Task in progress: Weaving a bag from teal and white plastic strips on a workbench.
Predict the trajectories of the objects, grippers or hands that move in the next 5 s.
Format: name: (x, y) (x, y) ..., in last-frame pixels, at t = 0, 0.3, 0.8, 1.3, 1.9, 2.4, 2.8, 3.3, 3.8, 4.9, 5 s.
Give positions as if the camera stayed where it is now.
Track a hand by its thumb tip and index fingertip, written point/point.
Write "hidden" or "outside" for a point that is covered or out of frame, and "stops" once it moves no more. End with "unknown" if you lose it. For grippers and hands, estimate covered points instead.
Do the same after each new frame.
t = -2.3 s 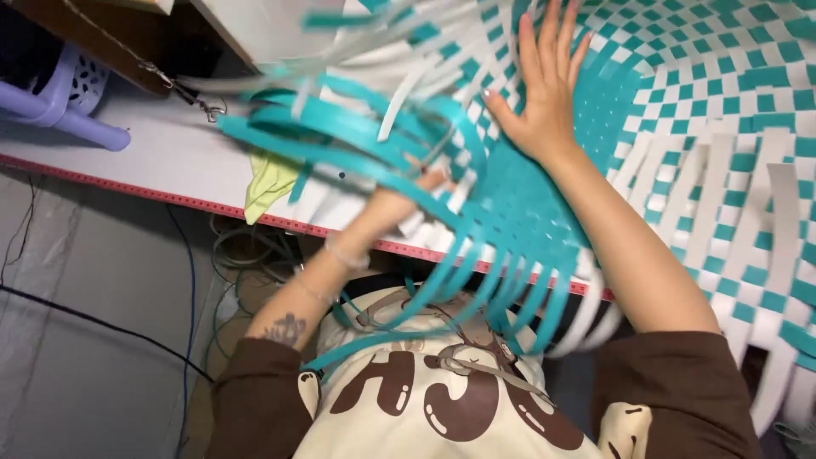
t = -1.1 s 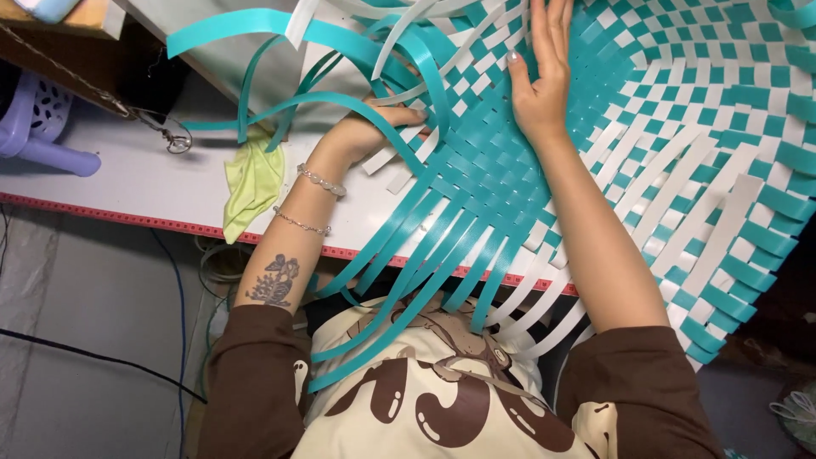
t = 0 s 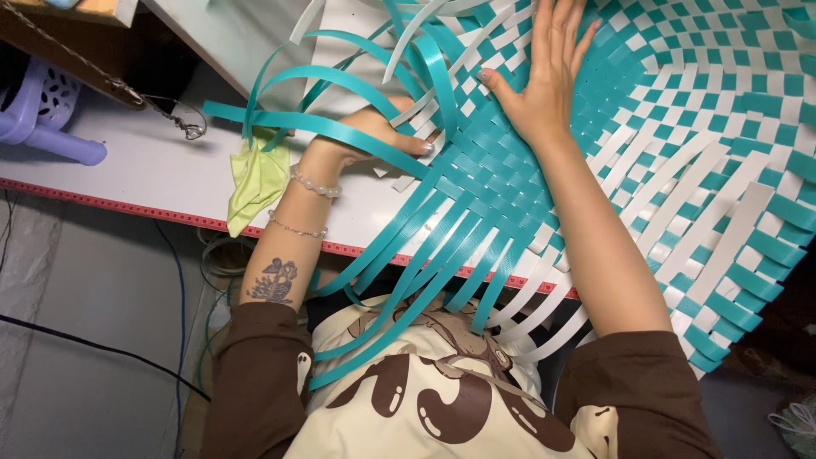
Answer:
left hand: (431, 147)/(440, 126) (421, 146)/(410, 178) (422, 169)/(395, 192) (439, 149)/(412, 170) (437, 159)/(400, 193) (437, 160)/(406, 199) (424, 156)/(398, 145) (443, 129)/(447, 86) (444, 98)/(443, 66) (439, 104)/(445, 74) (441, 108)/(445, 78)
right hand: (477, 64)/outside (476, 64)/outside (479, 60)/outside (486, 58)/outside (476, 67)/outside (501, 44)/(546, 4) (496, 62)/(480, 56) (505, 54)/(506, 41) (490, 57)/(486, 27) (512, 55)/(504, 47) (506, 60)/(492, 54)

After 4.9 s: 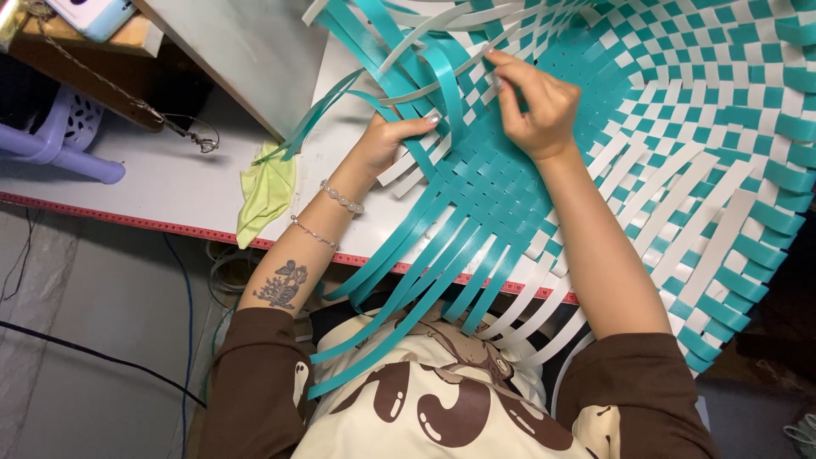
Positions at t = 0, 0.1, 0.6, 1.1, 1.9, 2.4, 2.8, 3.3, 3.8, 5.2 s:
teal and white woven bag: (580, 135) (580, 136) (579, 135) (581, 136) (581, 137) (571, 133) (570, 134) (569, 135) (564, 138) (561, 141)
left hand: (435, 121)/(441, 93) (437, 125)/(441, 96) (438, 123)/(447, 108) (442, 119)/(435, 84) (458, 108)/(449, 95) (429, 133)/(441, 108) (413, 140)/(422, 139) (414, 144)/(419, 135) (415, 143)/(412, 131) (416, 143)/(420, 135)
right hand: (502, 75)/(494, 67) (496, 80)/(483, 74) (495, 77)/(475, 51) (478, 87)/(479, 67) (471, 91)/(472, 69) (474, 76)/(482, 74) (477, 84)/(470, 72) (447, 128)/(435, 118) (480, 131)/(476, 140) (508, 158)/(501, 153)

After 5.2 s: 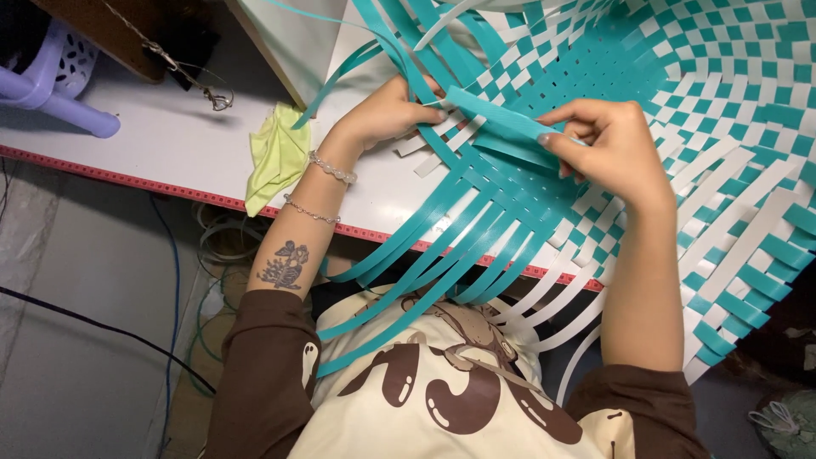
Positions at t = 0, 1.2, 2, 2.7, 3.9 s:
left hand: (445, 115)/(450, 106) (453, 120)/(447, 99) (448, 122)/(450, 99) (446, 92)/(441, 96) (452, 105)/(436, 111)
right hand: (546, 137)/(539, 131) (470, 154)/(470, 145) (480, 140)/(475, 137) (474, 134)/(468, 129) (461, 129)/(460, 140)

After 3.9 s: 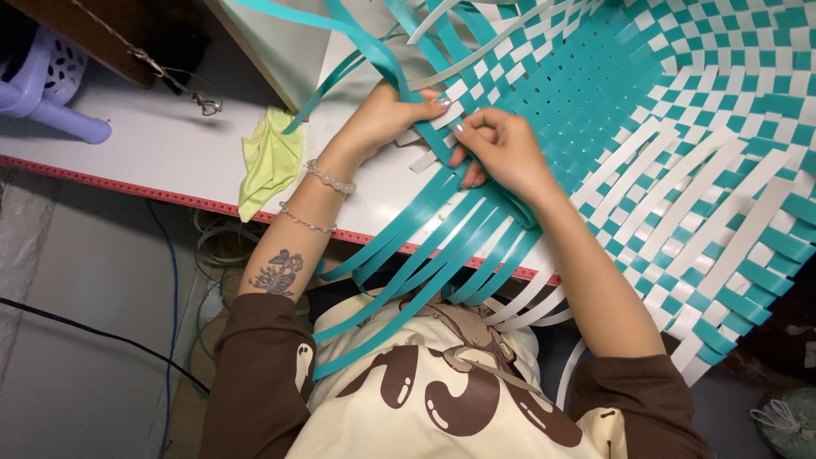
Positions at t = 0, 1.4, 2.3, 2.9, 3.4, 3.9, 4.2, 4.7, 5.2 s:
left hand: (447, 104)/(431, 110) (452, 115)/(454, 99) (452, 105)/(459, 113) (457, 120)/(461, 93) (450, 126)/(448, 121) (445, 134)/(438, 121) (441, 136)/(448, 114) (436, 127)/(442, 114) (424, 132)/(423, 120)
right hand: (457, 128)/(455, 139) (462, 112)/(464, 128) (488, 117)/(481, 119) (492, 147)/(497, 149) (472, 119)/(475, 125) (462, 122)/(476, 125) (466, 117)/(475, 123) (478, 112)/(489, 114) (478, 118)/(482, 117)

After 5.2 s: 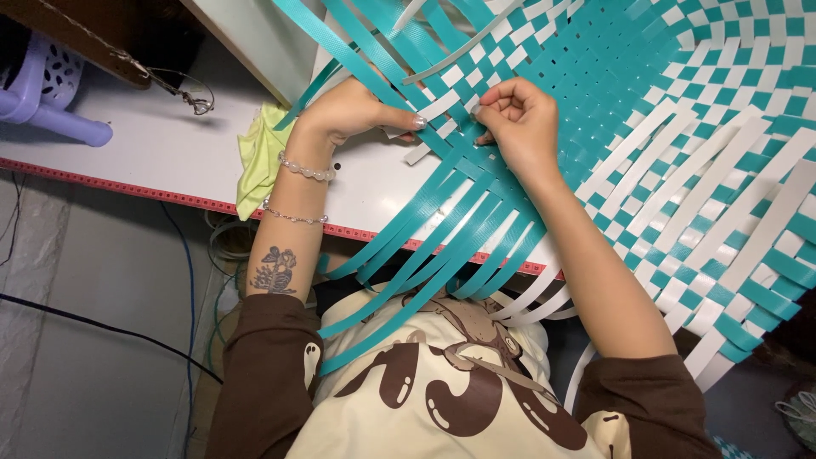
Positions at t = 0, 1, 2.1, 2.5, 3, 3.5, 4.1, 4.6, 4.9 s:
left hand: (420, 123)/(420, 111) (427, 123)/(426, 128) (417, 94)/(414, 120) (424, 98)/(432, 102) (430, 100)/(421, 111) (396, 119)/(390, 116) (391, 154)/(392, 139) (405, 96)/(405, 97) (413, 105)/(385, 110)
right hand: (479, 107)/(482, 105) (483, 103)/(486, 99) (463, 111)/(453, 90) (455, 112)/(449, 93) (450, 117)/(455, 92) (460, 119)/(440, 114) (455, 117)/(442, 111) (456, 118)/(439, 101) (449, 121)/(426, 100)

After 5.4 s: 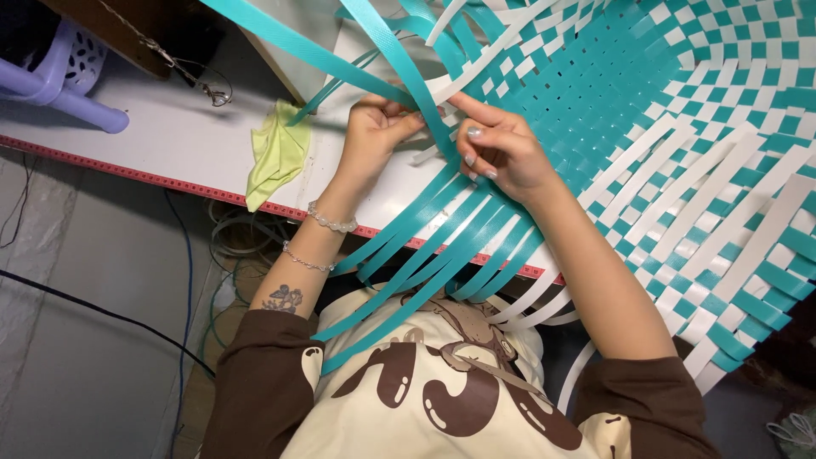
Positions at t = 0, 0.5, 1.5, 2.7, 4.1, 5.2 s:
teal and white woven bag: (613, 120) (615, 120) (614, 122) (618, 126) (612, 131) (614, 138)
left hand: (426, 117)/(421, 92) (419, 111)/(416, 89) (434, 93)/(423, 102) (432, 152)/(425, 163) (427, 156)/(418, 169) (444, 165)/(442, 167)
right hand: (469, 134)/(447, 93) (456, 143)/(435, 105) (472, 109)/(471, 112) (444, 164)/(469, 119) (450, 141)/(471, 125) (445, 164)/(468, 126)

